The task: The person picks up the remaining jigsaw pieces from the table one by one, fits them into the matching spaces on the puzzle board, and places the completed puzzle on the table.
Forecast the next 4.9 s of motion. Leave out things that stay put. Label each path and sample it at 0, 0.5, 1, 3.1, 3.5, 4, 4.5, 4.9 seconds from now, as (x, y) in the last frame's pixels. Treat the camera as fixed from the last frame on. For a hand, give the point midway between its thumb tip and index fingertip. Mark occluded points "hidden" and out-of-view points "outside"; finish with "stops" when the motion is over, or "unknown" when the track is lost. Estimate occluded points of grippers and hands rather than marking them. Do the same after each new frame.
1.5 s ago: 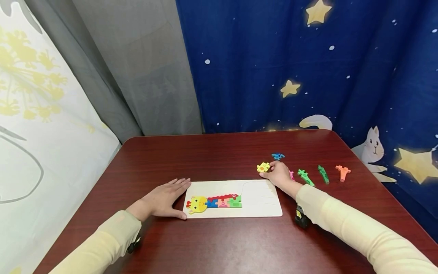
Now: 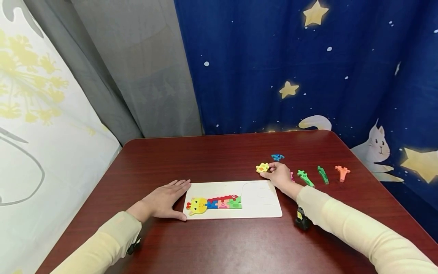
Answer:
yellow jigsaw piece: (262, 167) (261, 167) (258, 169) (249, 181) (248, 184) (247, 190) (246, 193) (246, 196)
right hand: (262, 170) (260, 169) (257, 171) (248, 183) (247, 187) (246, 192) (245, 196) (245, 199)

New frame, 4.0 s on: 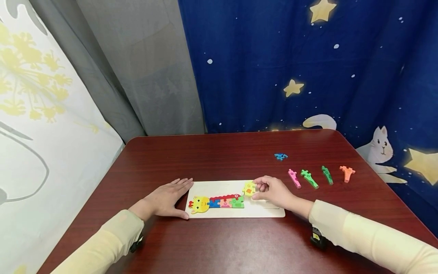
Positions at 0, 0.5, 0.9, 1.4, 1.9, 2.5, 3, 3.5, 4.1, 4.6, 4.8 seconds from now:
yellow jigsaw piece: (250, 190) (249, 193) (249, 196) (249, 198) stops
right hand: (248, 192) (248, 196) (247, 198) (247, 200) (248, 201) (248, 202) stops

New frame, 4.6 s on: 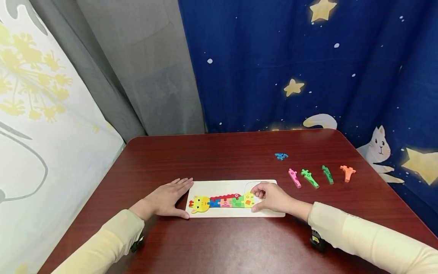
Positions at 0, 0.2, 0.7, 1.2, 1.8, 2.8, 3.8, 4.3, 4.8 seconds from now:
right hand: (248, 204) (248, 204) (248, 204) (248, 202) (248, 198) (257, 173) (278, 148) (282, 152) (281, 156)

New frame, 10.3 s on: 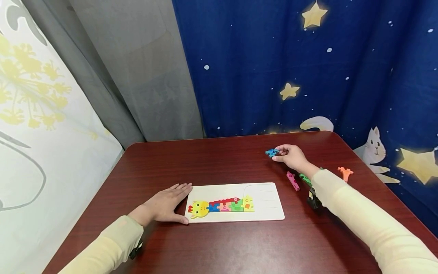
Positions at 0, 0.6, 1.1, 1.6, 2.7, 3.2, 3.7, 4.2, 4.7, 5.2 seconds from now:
blue jigsaw piece: (272, 153) (269, 155) (265, 159) (261, 164) (253, 174) (250, 179) (248, 183) (247, 185) stops
right hand: (271, 154) (268, 156) (264, 160) (261, 164) (252, 175) (249, 179) (247, 183) (245, 184) stops

